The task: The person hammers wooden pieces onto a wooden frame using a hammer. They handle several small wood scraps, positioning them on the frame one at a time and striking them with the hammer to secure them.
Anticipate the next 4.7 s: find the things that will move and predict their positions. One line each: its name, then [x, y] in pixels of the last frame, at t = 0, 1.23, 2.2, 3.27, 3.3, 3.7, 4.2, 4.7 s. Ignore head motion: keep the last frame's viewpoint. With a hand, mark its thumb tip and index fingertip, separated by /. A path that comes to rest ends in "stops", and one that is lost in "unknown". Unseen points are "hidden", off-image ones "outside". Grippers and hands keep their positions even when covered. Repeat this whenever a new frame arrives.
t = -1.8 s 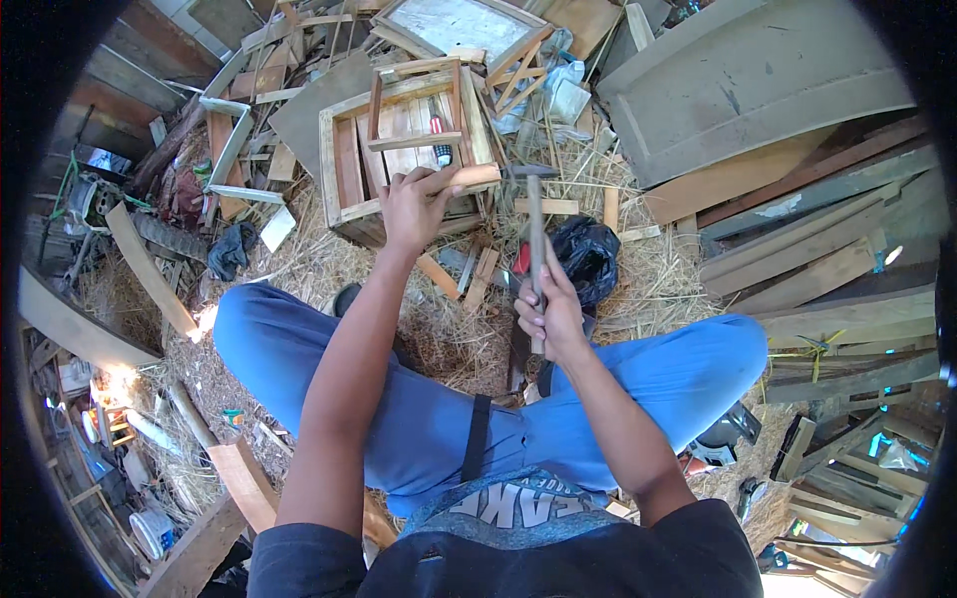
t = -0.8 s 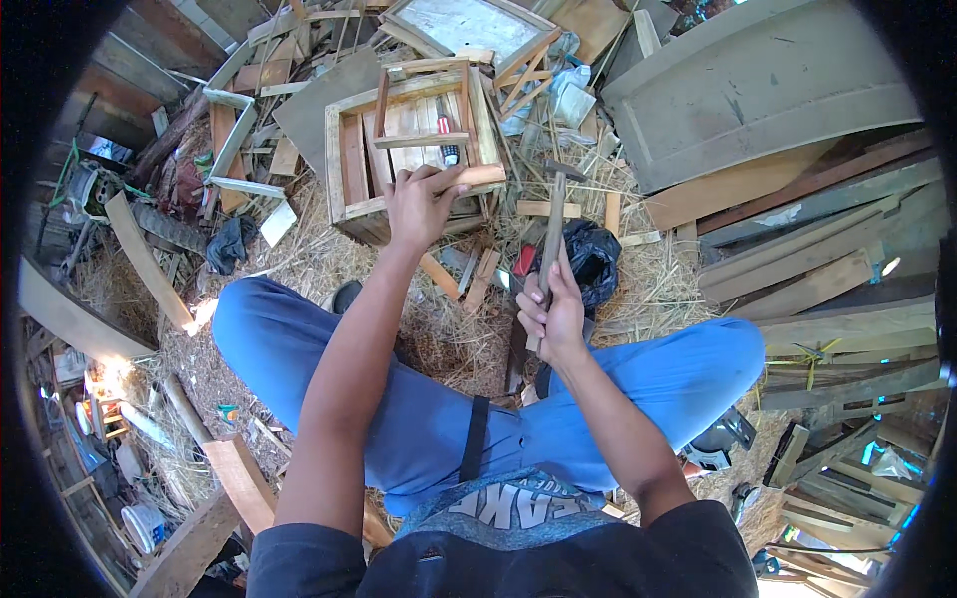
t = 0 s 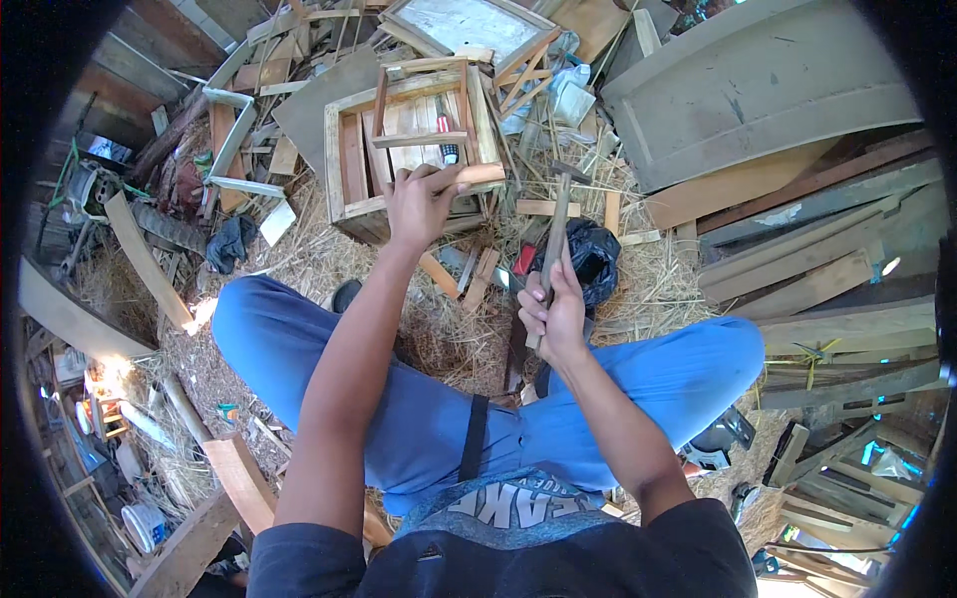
wooden-handled hammer: [553, 248] [525, 248] [546, 244] [541, 240] [541, 240] [538, 238] [550, 237] [544, 227]
short orange wood strip: [464, 176] [459, 176] [456, 170] [461, 176] [461, 176] [444, 174] [451, 154] [475, 146]
left hand: [461, 184]/[456, 163] [461, 183]/[454, 163] [455, 162]/[442, 168] [459, 184]/[453, 160] [456, 184]/[450, 161] [433, 168]/[426, 147] [458, 142]/[448, 129] [485, 134]/[479, 128]
right hand: [555, 259]/[558, 231] [532, 264]/[533, 232] [548, 260]/[554, 229] [544, 257]/[550, 226] [543, 256]/[549, 225] [540, 253]/[549, 222] [552, 253]/[549, 228] [546, 264]/[557, 237]

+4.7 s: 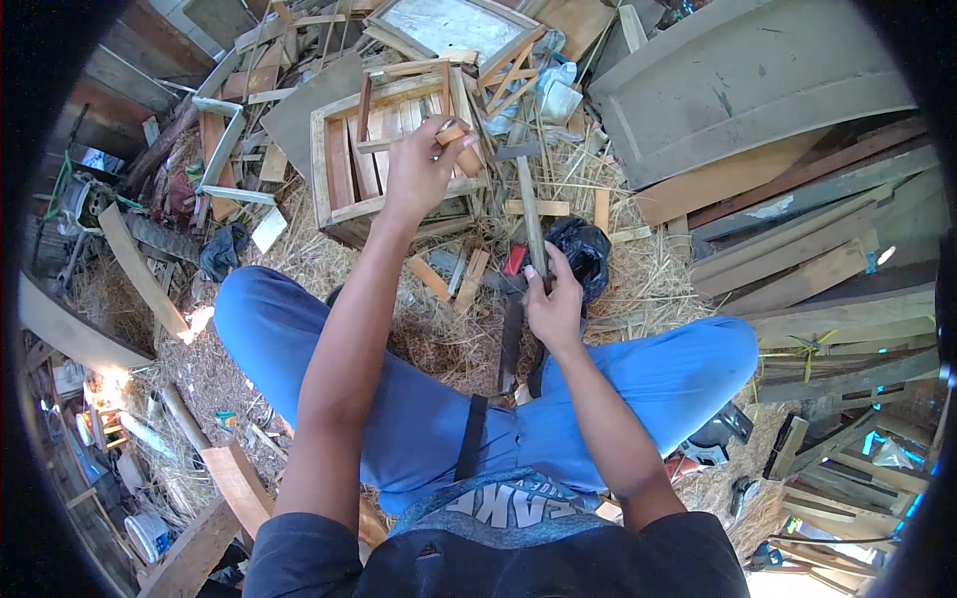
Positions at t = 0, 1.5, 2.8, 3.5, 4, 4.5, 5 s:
wooden-handled hammer: [532, 227] [531, 226] [511, 231] [513, 231] [524, 226] [520, 229] [527, 203]
short orange wood strip: [461, 148] [454, 152] [434, 159] [437, 163] [440, 161] [435, 165] [400, 166]
left hand: [470, 135]/[464, 129] [458, 142]/[453, 137] [433, 146]/[434, 141] [432, 154]/[431, 146] [431, 151]/[432, 146] [428, 151]/[428, 148] [370, 148]/[370, 153]
right hand: [535, 263]/[545, 237] [531, 266]/[542, 226] [525, 268]/[532, 227] [526, 276]/[528, 232] [527, 270]/[533, 228] [527, 270]/[532, 229] [517, 239]/[527, 212]

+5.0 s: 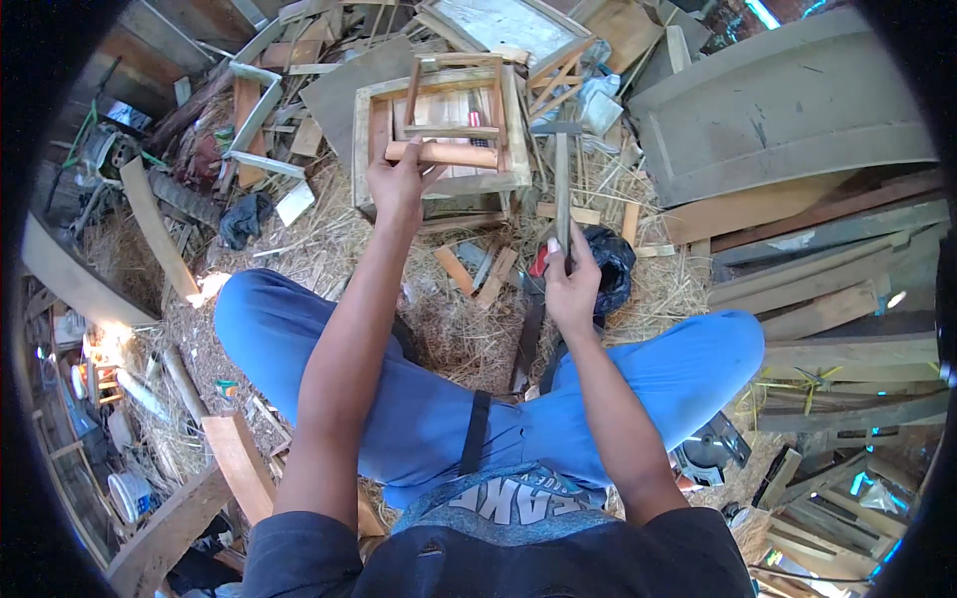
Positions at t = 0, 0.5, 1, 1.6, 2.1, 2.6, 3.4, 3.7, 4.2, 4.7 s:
wooden-handled hammer: [562, 206] [504, 155] [509, 156] [507, 158] [511, 160] [493, 164] [449, 182] [467, 169] stops
short orange wood strip: [443, 154] [438, 194] [444, 197] [443, 198] [448, 203] [441, 199] [334, 173] [336, 171] [342, 160] [358, 147]
small wooden frame with a pale leg: [453, 102] [453, 102] [453, 102] [453, 102] [453, 102] [453, 102] [453, 102] [461, 98] [483, 65] [582, 111]
left hand: [416, 132]/[414, 137] [412, 169]/[413, 172] [418, 170]/[421, 175] [417, 170]/[418, 175] [422, 172]/[423, 179] [414, 168]/[415, 174] [280, 182]/[297, 176] [285, 180]/[300, 175] [290, 170]/[305, 165] [301, 156]/[319, 150]
right hand: [551, 240]/[564, 215] [493, 197]/[502, 187] [495, 201]/[501, 205] [490, 207]/[494, 210] [499, 206]/[507, 211] [490, 210]/[503, 210] [472, 188]/[480, 172] [498, 102]/[517, 109] [511, 101]/[517, 100] [526, 141]/[512, 123]

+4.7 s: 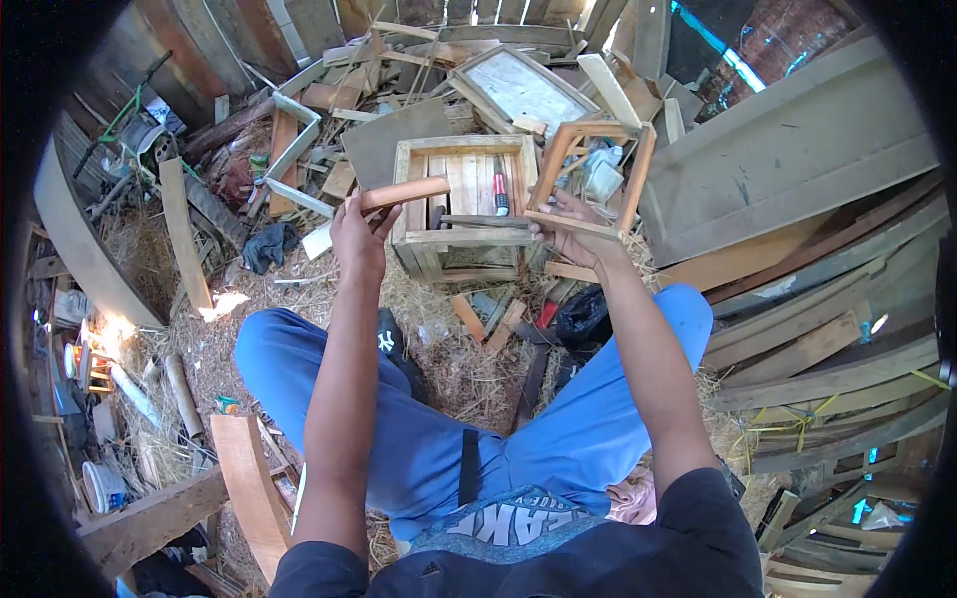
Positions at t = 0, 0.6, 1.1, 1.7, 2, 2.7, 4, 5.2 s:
short orange wood strip: [402, 191] [495, 218] [503, 233] [508, 245] [511, 253] [500, 263] [469, 198] [484, 269]
small wooden frame with a pale leg: [592, 178] [621, 217] [606, 224] [588, 247] [587, 250] [553, 262] [546, 215] [466, 190]
left hand: [352, 190]/[367, 188] [455, 201]/[465, 205] [486, 213]/[490, 216] [494, 224]/[487, 225] [505, 248]/[475, 240] [497, 262]/[483, 255] [492, 216]/[478, 206] [482, 248]/[486, 248]
right hand: [544, 202]/[533, 186] [565, 192]/[571, 172] [575, 182]/[584, 167] [564, 180]/[570, 168] [566, 177]/[571, 164] [543, 201]/[550, 175] [527, 210]/[509, 228] [510, 194]/[511, 171]

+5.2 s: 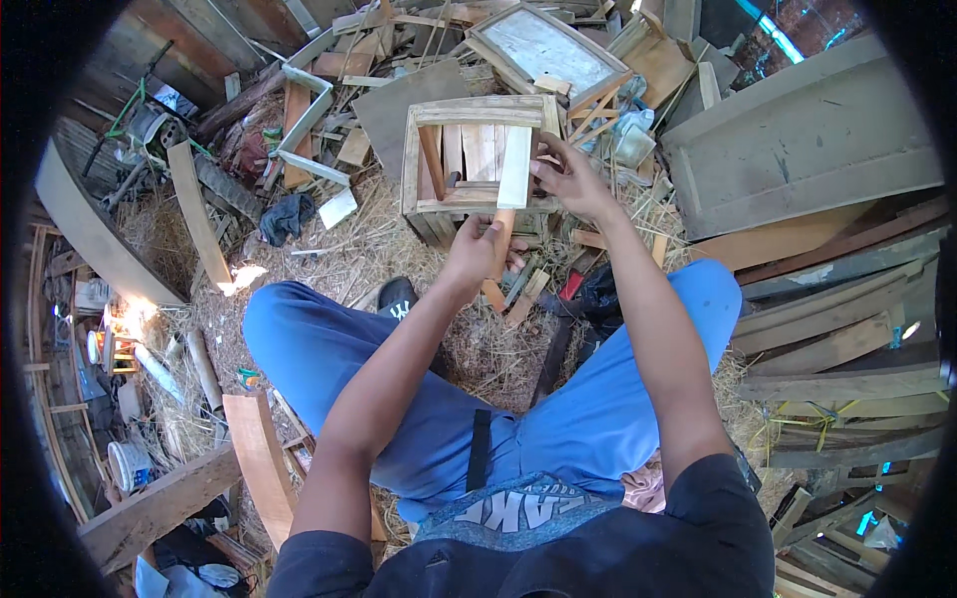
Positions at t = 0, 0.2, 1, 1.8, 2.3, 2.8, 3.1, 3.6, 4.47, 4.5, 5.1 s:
short orange wood strip: [501, 239] [508, 244] [530, 229] [501, 212] [484, 207] [476, 205] stops
small wooden frame with a pale leg: [478, 155] [483, 161] [512, 163] [507, 150] [502, 150] [504, 152] [506, 153] [493, 153] [500, 162] [497, 162] [475, 159]
left hand: [498, 217]/[503, 216] [506, 220]/[510, 219] [526, 219]/[523, 219] [497, 216]/[489, 197] [489, 219]/[495, 192] [480, 215]/[485, 191] [479, 213]/[484, 193] [474, 213]/[477, 195] [463, 210]/[468, 199] [463, 211]/[468, 200] [453, 213]/[460, 201]
right hand: [527, 159]/[529, 134] [528, 164]/[528, 140] [552, 173]/[541, 153] [534, 194]/[537, 180] [523, 200]/[530, 190] [517, 201]/[521, 187] [526, 203]/[532, 183] [511, 201]/[514, 191] [521, 205]/[521, 196] [522, 206]/[522, 197] [558, 172]/[560, 160]

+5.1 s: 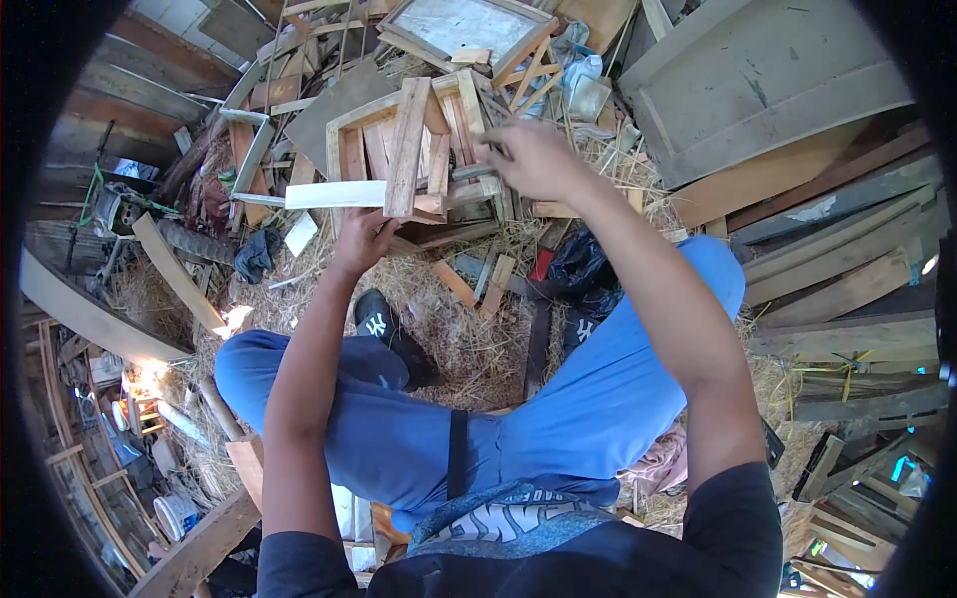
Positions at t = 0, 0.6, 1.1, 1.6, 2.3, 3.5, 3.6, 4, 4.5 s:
wooden-handled hammer: [473, 170] [478, 142] [544, 94] [512, 94] [551, 150] [524, 175] stops
right hand: [484, 153]/[487, 139] [515, 140]/[503, 131] [590, 113]/[588, 97] [534, 138]/[531, 156] [590, 186]/[590, 185] [563, 193]/[565, 184] stops

